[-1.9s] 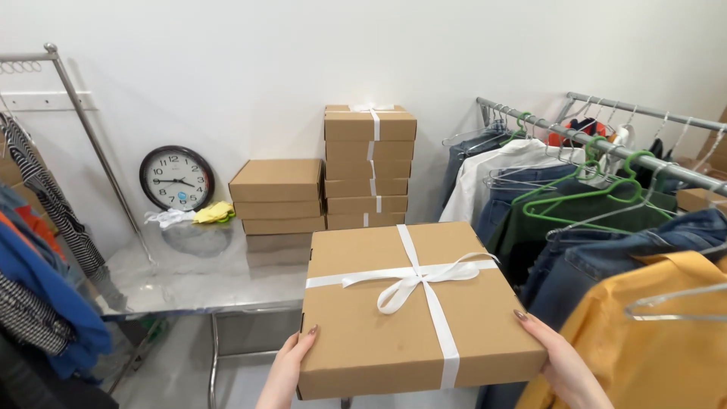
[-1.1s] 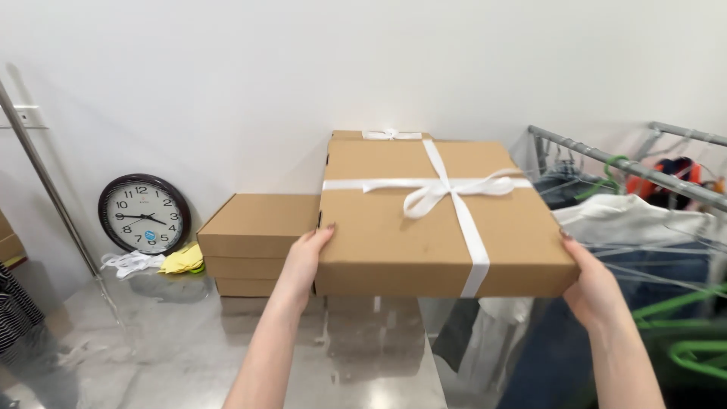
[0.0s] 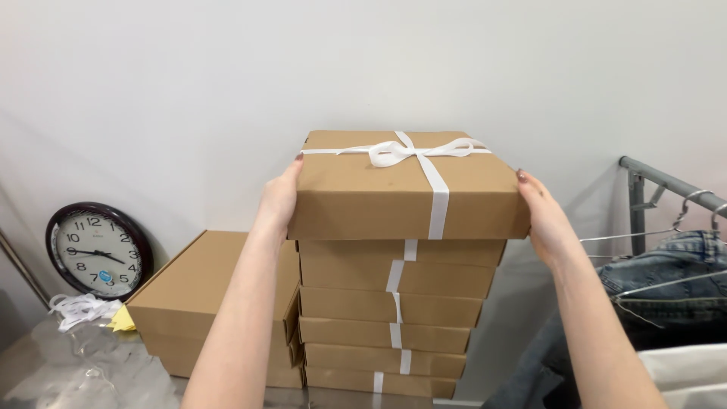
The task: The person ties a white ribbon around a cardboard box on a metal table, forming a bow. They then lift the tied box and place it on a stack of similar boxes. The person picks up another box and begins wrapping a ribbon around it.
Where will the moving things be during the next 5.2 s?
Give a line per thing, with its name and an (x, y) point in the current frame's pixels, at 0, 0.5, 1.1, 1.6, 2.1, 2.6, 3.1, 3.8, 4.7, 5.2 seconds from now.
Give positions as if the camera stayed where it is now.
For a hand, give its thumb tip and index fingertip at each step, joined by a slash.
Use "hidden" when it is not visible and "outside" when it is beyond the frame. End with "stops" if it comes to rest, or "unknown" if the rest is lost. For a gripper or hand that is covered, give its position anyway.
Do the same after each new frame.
left hand: (320, 152)/(314, 172) (306, 147)/(310, 152) (303, 151)/(309, 155) (304, 146)/(308, 154) (293, 170)/(256, 168) (311, 297)/(284, 281) outside outside outside unknown
right hand: (515, 168)/(518, 167) (487, 169)/(498, 161) (484, 169)/(498, 163) (484, 169)/(498, 164) (489, 190)/(508, 180) (494, 291)/(514, 277) outside/(478, 385) outside unknown

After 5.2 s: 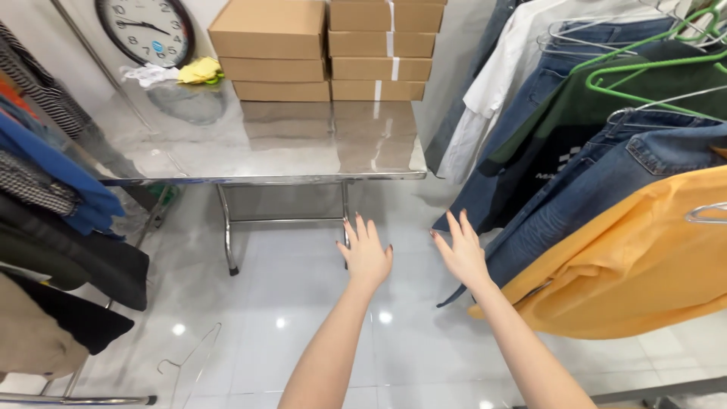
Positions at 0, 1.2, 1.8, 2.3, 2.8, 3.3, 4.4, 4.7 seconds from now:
left hand: (388, 248)/(370, 224) (238, 304)/(221, 284) (177, 249)/(165, 232) (189, 185)/(179, 172) (187, 144)/(182, 137) (207, 127)/(198, 120) (184, 79)/(182, 78) (178, 70)/(180, 73)
right hand: (434, 231)/(448, 212) (279, 273)/(305, 252) (192, 222)/(219, 206) (207, 156)/(229, 148) (210, 121)/(229, 117) (226, 113)/(240, 106) (222, 120)/(227, 101) (220, 115)/(225, 97)

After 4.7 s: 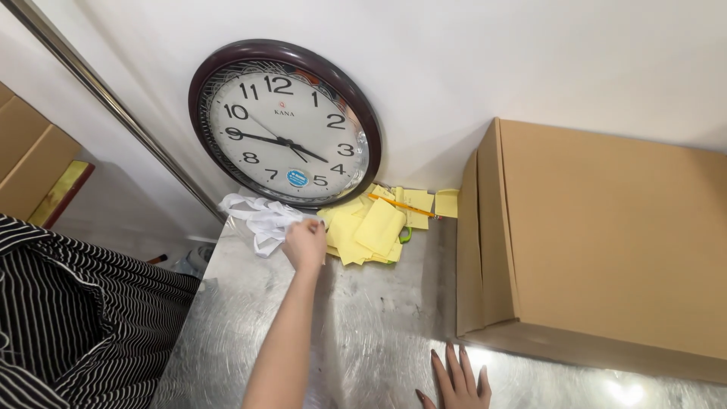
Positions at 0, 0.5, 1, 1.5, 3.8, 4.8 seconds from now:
long white ribbon: (268, 222) (300, 237) (341, 291) (376, 390) outside outside
left hand: (319, 225)/(321, 227) (325, 171)/(336, 175) outside outside (256, 386)/(259, 378) outside
right hand: (417, 390)/(434, 353) (419, 400)/(435, 361) outside/(449, 400) outside outside outside

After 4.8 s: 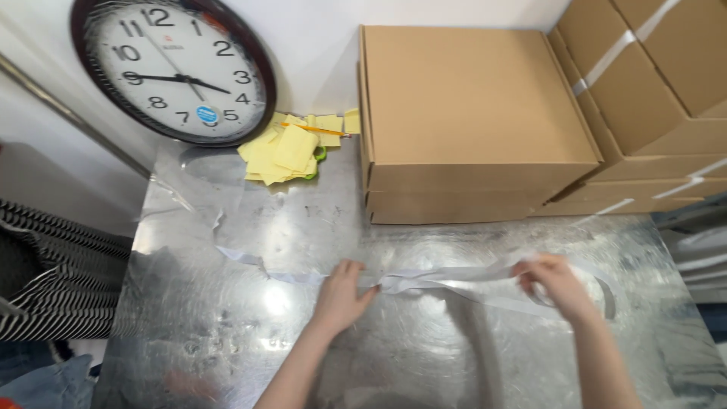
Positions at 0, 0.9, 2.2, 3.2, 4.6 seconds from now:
long white ribbon: (415, 281) (425, 265) (406, 270) (399, 273) (235, 335)
left hand: (377, 287)/(365, 273) (216, 276)/(186, 270) (265, 294)/(248, 273) (309, 296)/(294, 271) (394, 128)/(368, 138)
right hand: (522, 268)/(514, 278) outside (592, 274)/(623, 269) (499, 297)/(507, 275) (594, 151)/(584, 170)

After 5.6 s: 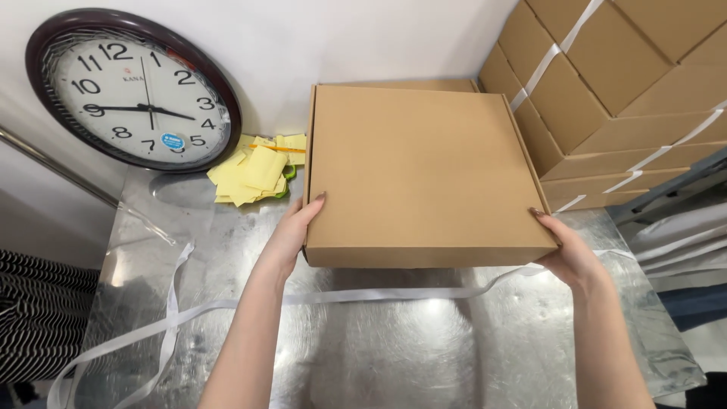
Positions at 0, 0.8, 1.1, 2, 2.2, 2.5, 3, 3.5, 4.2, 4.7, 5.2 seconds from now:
plain cardboard box: (420, 173) (434, 322) (427, 351) (414, 325) (400, 322) (382, 327) (364, 337) stops
long white ribbon: (358, 295) (358, 295) (358, 295) (358, 295) (358, 295) (358, 295) (358, 295) (216, 337) (218, 337) (217, 337) (211, 337)
left hand: (323, 197)/(326, 193) outside/(317, 384) outside/(296, 394) (286, 329)/(273, 303) (284, 349)/(273, 321) (282, 374)/(276, 338) (227, 359)/(253, 333) (225, 359)/(250, 332) (226, 358)/(251, 330) (265, 370)/(268, 335) (267, 362)/(268, 331)
right hand: (540, 217)/(525, 213) (578, 381)/(559, 352) outside/(542, 386) (531, 379)/(512, 366) (519, 370)/(501, 358) (497, 357)/(482, 342) (474, 356)/(462, 340) (483, 302)/(501, 311) (533, 309)/(528, 300) (565, 296)/(556, 288) (552, 258)/(542, 255)

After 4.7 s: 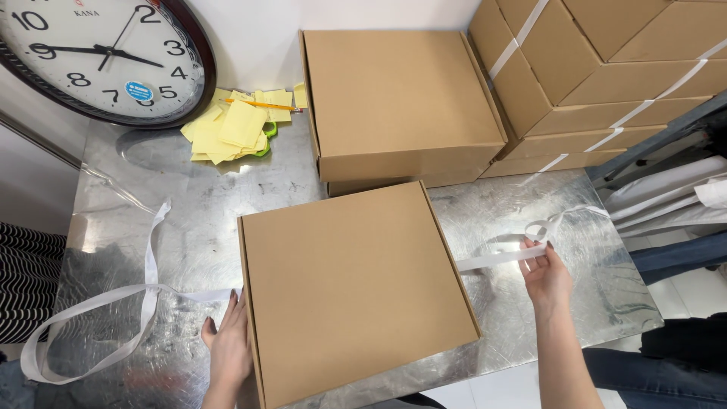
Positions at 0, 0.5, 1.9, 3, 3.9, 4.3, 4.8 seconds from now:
long white ribbon: (202, 295) (195, 296) (195, 303) (250, 228) (348, 277) (363, 266) (370, 262)
left hand: (253, 327)/(255, 294) (255, 320)/(254, 290) (186, 296)/(194, 297) (234, 264)/(263, 253) (249, 211)/(255, 192) (249, 283)/(257, 250) (238, 288)/(248, 271)
right hand: (546, 250)/(538, 243) (536, 214)/(526, 211) (581, 202)/(576, 198) (225, 261)/(221, 248) (503, 216)/(501, 250) (576, 170)/(575, 192) (564, 175)/(557, 197)

